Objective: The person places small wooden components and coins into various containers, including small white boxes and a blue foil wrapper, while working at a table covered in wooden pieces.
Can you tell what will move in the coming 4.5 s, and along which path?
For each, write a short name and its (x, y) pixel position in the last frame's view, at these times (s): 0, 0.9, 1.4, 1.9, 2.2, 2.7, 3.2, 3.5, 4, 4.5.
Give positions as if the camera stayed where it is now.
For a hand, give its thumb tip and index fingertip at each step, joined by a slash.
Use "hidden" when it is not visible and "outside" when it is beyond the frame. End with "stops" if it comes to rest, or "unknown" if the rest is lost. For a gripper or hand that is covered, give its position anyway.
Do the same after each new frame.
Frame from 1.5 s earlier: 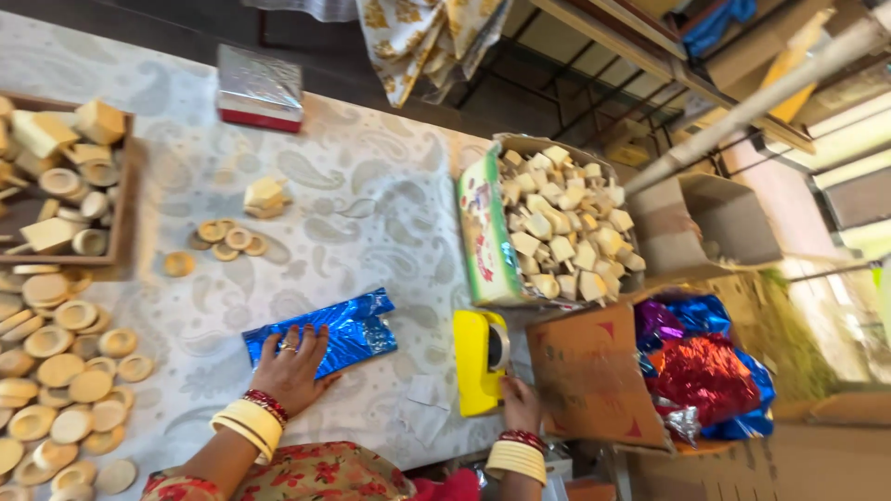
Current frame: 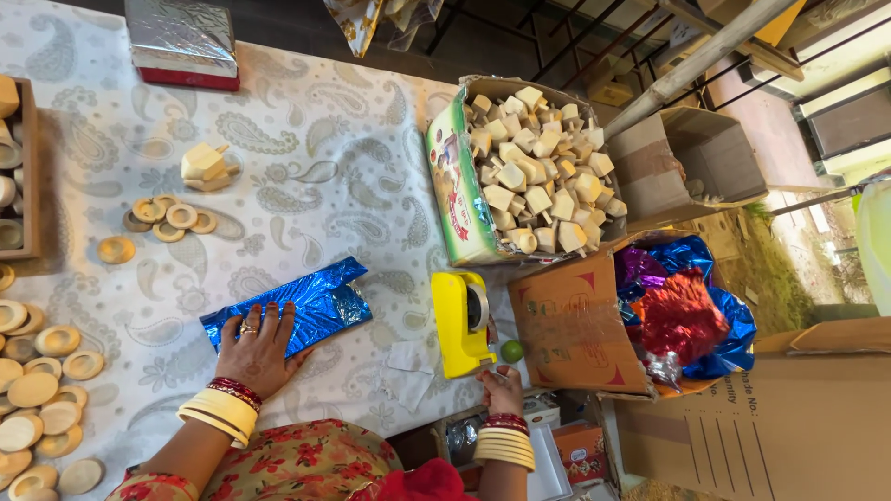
blue foil-wrapped package: (288, 313) (300, 306) (297, 309) (295, 312) (301, 309) (282, 316) (306, 335) (343, 314) (359, 304) (362, 309)
left hand: (309, 350)/(290, 301) (314, 346)/(290, 303) (315, 348)/(296, 297) (316, 347)/(313, 305) (316, 346)/(319, 300) (287, 365)/(283, 364) (288, 329)/(270, 328) (329, 312)/(300, 298) (459, 404)/(478, 358) unknown
right hand: (483, 372)/(495, 367) (336, 301)/(338, 284) (342, 292)/(339, 287) (384, 329)/(380, 322) (375, 330)/(372, 320) (325, 279)/(323, 255) (327, 321)/(335, 311) (366, 300)/(364, 281) (378, 296)/(384, 278) (390, 287)/(391, 277)

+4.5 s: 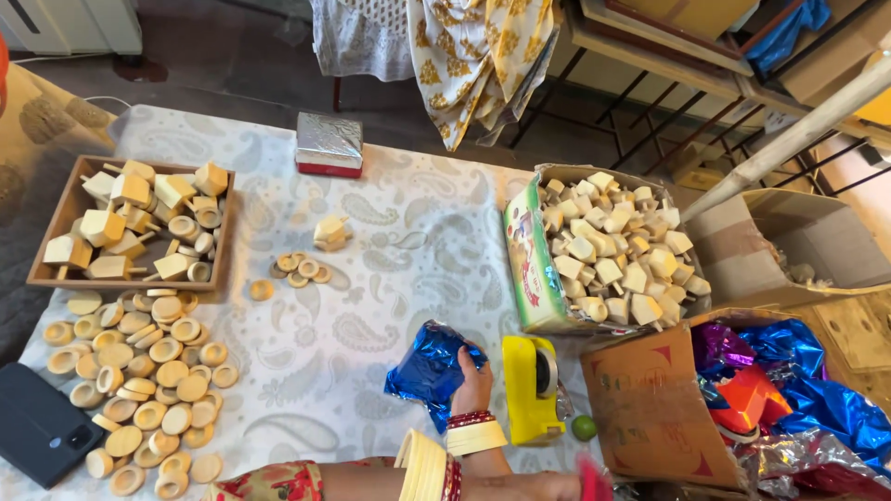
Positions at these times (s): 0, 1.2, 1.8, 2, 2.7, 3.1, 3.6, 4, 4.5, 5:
blue foil-wrapped package: (434, 370) (395, 391) (403, 390) (400, 391) (399, 384) (397, 386) (400, 400) (400, 396) (384, 399) (382, 401)
right hand: (461, 352)/(463, 343) (417, 368)/(410, 358) (411, 392)/(414, 360) (406, 374)/(405, 362) (475, 345)/(452, 334) (414, 374)/(406, 355) (406, 387)/(399, 366) (408, 389)/(401, 373) (404, 389)/(396, 371) (404, 386)/(396, 368)

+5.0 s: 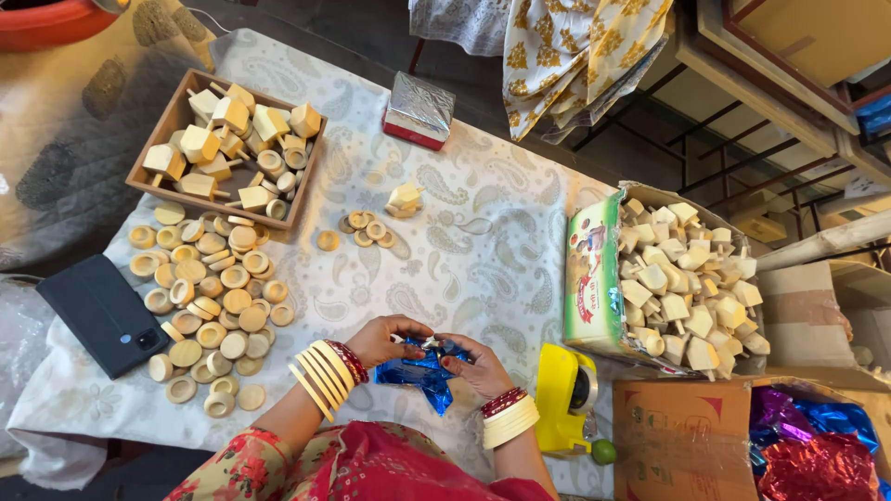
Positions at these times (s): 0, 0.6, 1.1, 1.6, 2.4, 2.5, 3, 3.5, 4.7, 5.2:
blue foil-wrapped package: (419, 370) (432, 375) (433, 373) (436, 374) (434, 365) stops
left hand: (419, 356)/(429, 335) (436, 354)/(428, 345) (425, 350)/(416, 344) (434, 347)/(421, 342) (424, 337)/(421, 322) (418, 345)/(421, 320) (436, 355)/(439, 336) (442, 361)/(436, 340) (414, 371)/(425, 365) (417, 374)/(422, 365)
right hand: (444, 361)/(437, 341) (448, 352)/(443, 338) (449, 350)/(444, 339) (444, 356)/(440, 344) (444, 351)/(445, 336) (446, 350)/(446, 335) (449, 344)/(447, 335) (459, 355)/(456, 332) (461, 371)/(458, 363) (436, 368)/(439, 343)

